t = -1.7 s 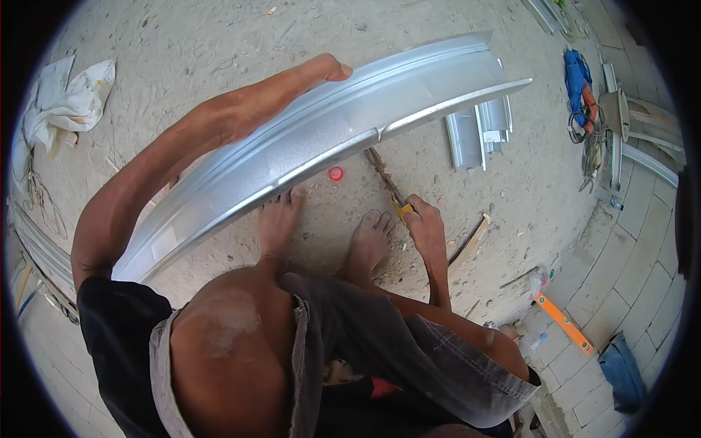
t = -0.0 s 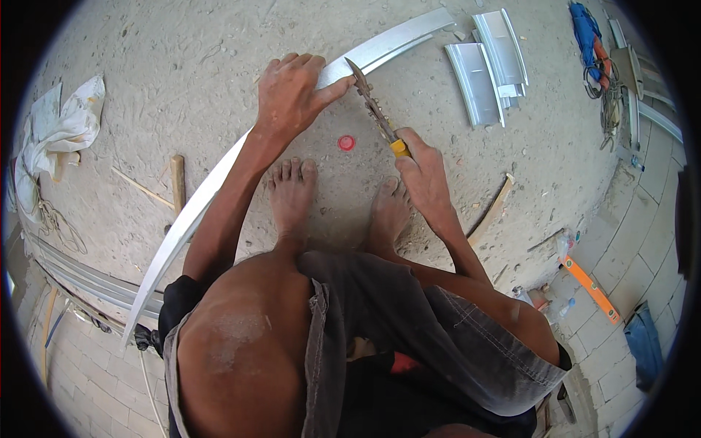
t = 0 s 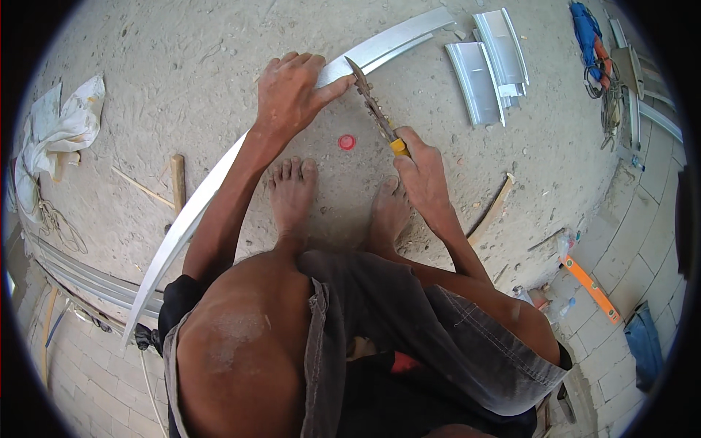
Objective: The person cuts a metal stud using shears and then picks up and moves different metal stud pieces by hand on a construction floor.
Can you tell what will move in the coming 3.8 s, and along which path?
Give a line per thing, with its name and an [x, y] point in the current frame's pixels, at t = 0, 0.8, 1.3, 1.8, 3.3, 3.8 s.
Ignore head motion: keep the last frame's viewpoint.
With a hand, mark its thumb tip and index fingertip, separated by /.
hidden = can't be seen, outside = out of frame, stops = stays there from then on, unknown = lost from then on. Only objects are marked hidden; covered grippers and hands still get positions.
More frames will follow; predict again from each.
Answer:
long silver metal stud: [243, 151] [251, 148] [280, 134] [279, 141] [272, 146] [270, 146]
yellow-handled metal shears: [381, 118] [389, 124] [388, 129] [391, 133] [400, 116] [395, 123]
left hand: [354, 89]/[319, 64] [361, 93]/[329, 70] [359, 103]/[320, 79] [363, 111]/[326, 81] [348, 103]/[322, 71] [344, 108]/[325, 76]
right hand: [401, 158]/[399, 136] [406, 163]/[406, 138] [406, 170]/[406, 144] [397, 168]/[407, 141] [401, 149]/[407, 110] [402, 153]/[403, 114]

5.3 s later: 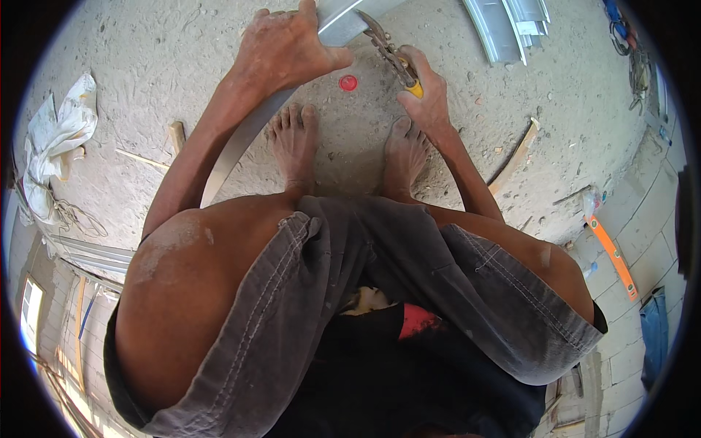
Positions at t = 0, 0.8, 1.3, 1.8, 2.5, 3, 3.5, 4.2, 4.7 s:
long silver metal stud: [263, 113] [262, 103] [258, 111] [267, 116] [323, 124] [287, 148] [279, 150] [308, 156] [278, 197]
yellow-handled metal shears: [396, 61] [393, 54] [402, 59] [410, 77] [464, 102] stops
short silver metal stud piece: hidden hidden hidden hidden hidden [430, 43] [389, 75] [465, 51] [423, 111]
left hand: [335, 54]/[307, 20] [334, 43]/[312, 9] [339, 50]/[301, 17] [344, 67]/[316, 28] [312, 108]/[333, 96] [300, 96]/[363, 95] [299, 84]/[395, 100] [307, 138]/[300, 122] [260, 140]/[239, 163]
right hand: [402, 91]/[408, 50] [400, 77]/[403, 51] [412, 87]/[419, 58] [423, 125]/[432, 91] [558, 147]/[600, 75] [460, 0]/outside [366, 24]/[323, 42] outside [337, 14]/[327, 62]

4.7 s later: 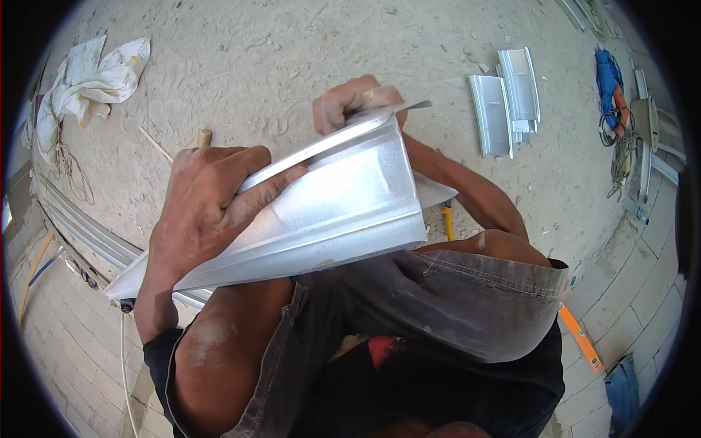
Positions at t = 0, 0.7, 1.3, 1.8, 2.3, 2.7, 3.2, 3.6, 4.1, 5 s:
long silver metal stud: [301, 219] [290, 240] [274, 230] [254, 220] [273, 216] [290, 217] [291, 205] [293, 199] [293, 162] [289, 179]
short silver metal stud piece: [422, 181] [449, 170] [432, 155] [411, 130] [409, 130] [366, 145] [363, 158] [414, 127] [485, 108] [393, 119]
left hand: [307, 169]/[273, 184] [278, 206]/[243, 211] [258, 190]/[231, 196] [258, 185]/[230, 194] [274, 176]/[242, 190] [294, 171]/[257, 191] [297, 157]/[256, 182] [313, 151]/[277, 167] [337, 121]/[309, 134] [332, 123]/[331, 118]
right hand: [381, 94]/[359, 127] [436, 82]/[450, 92] [412, 76]/[441, 76] [404, 59]/[423, 55] [400, 60]/[416, 69] [329, 114]/[326, 135] [357, 98]/[363, 105] [405, 81]/[430, 85] [486, 76]/[475, 88] [386, 80]/[394, 74]

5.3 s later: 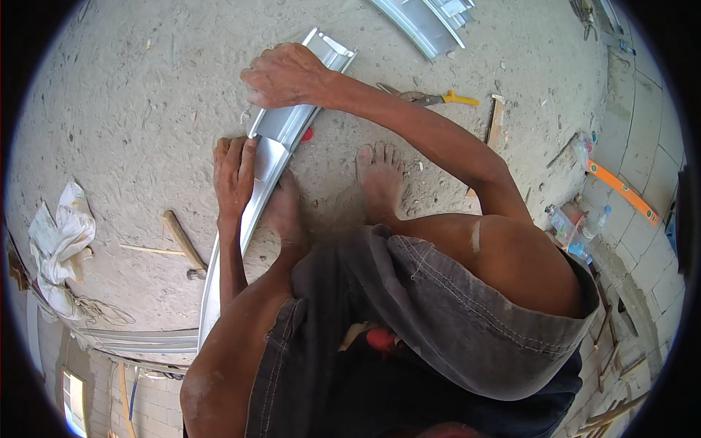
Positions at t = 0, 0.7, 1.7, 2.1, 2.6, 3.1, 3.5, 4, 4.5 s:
long silver metal stud: [260, 192] [256, 207] [256, 195] [265, 163] [263, 167] [260, 161] [242, 188] [215, 211] [218, 212]
yellow-handled metal shears: [427, 100] [427, 100] [427, 100] [427, 100] [427, 100] [427, 100] [421, 108] [365, 110] [335, 115]
short silver metal stud piece: [296, 104] [304, 98] outside [411, 3] stops
left hand: [252, 142]/[252, 140] [260, 139]/[258, 134] [259, 136]/[256, 137] [254, 139]/[251, 138] [240, 148]/[256, 157] [234, 141]/[242, 161] [247, 123]/[237, 147] [271, 109]/[243, 125] [285, 105]/[248, 118]
right hand: [259, 88]/[265, 76] [266, 83]/[269, 71] outside [272, 100]/[276, 96] [266, 114]/[268, 101] [456, 103]/[456, 74] [458, 116]/[458, 104] [432, 151]/[420, 143] [392, 143]/[380, 126]

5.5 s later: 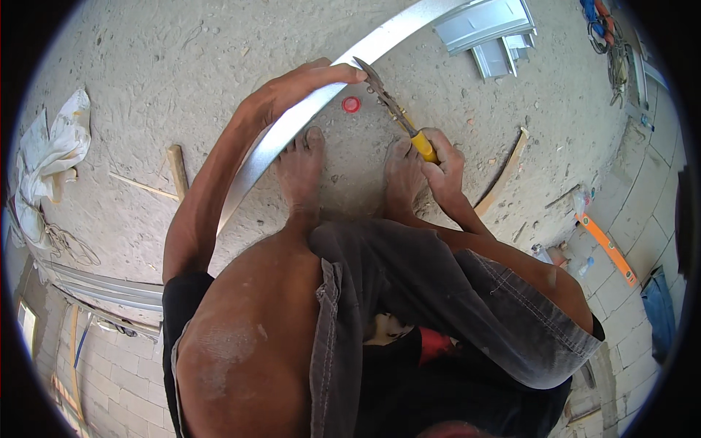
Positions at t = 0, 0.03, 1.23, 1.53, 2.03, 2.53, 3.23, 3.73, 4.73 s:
long silver metal stud: [283, 134] [283, 135] [278, 147] [275, 151] [270, 151] [278, 154] [284, 155] stops
left hand: [358, 85]/[339, 72] [358, 86]/[337, 73] [359, 98]/[305, 57] [351, 104]/[302, 64] [356, 100]/[300, 67] [364, 103]/[312, 78] [352, 110]/[320, 73] [356, 107]/[311, 75] [356, 106]/[320, 66]
right hand: [426, 157]/[419, 133] [425, 159]/[418, 133] [407, 141]/[405, 100] [406, 142]/[405, 104] [410, 143]/[406, 107] [407, 142]/[408, 105] [403, 146]/[402, 103] [395, 141]/[402, 102] [397, 134]/[397, 95]

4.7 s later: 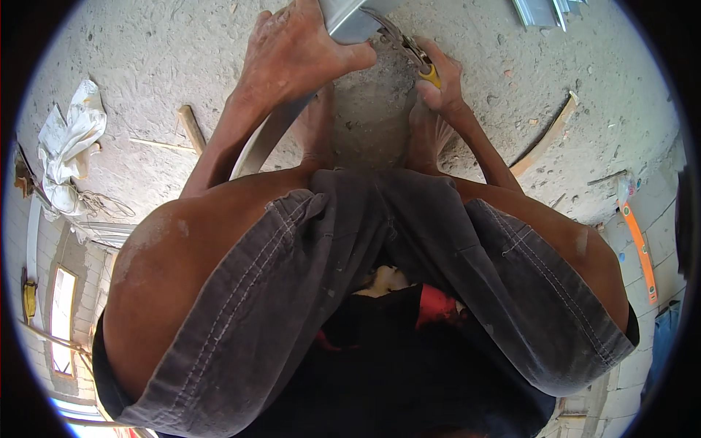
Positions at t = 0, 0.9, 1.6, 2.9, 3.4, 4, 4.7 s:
long silver metal stud: [279, 118] [282, 93] [239, 81] [205, 72] [186, 70] [242, 70] [246, 75]
yellow-handled metal shears: [411, 50] [412, 56] [429, 52] [422, 49] [429, 30] [403, 49] [396, 50]
left hand: [356, 57]/[317, 15] [363, 47]/[327, 5] [315, 6]/outside outside/[270, 16] outside/[253, 18] [343, 9]/[314, 22] [342, 6]/[322, 21]
right hand: [416, 84]/[417, 40] [444, 109]/[444, 77] [456, 97]/[460, 85] [462, 99]/[447, 81] [467, 85]/[451, 65] [441, 99]/[425, 70] [427, 96]/[416, 68]

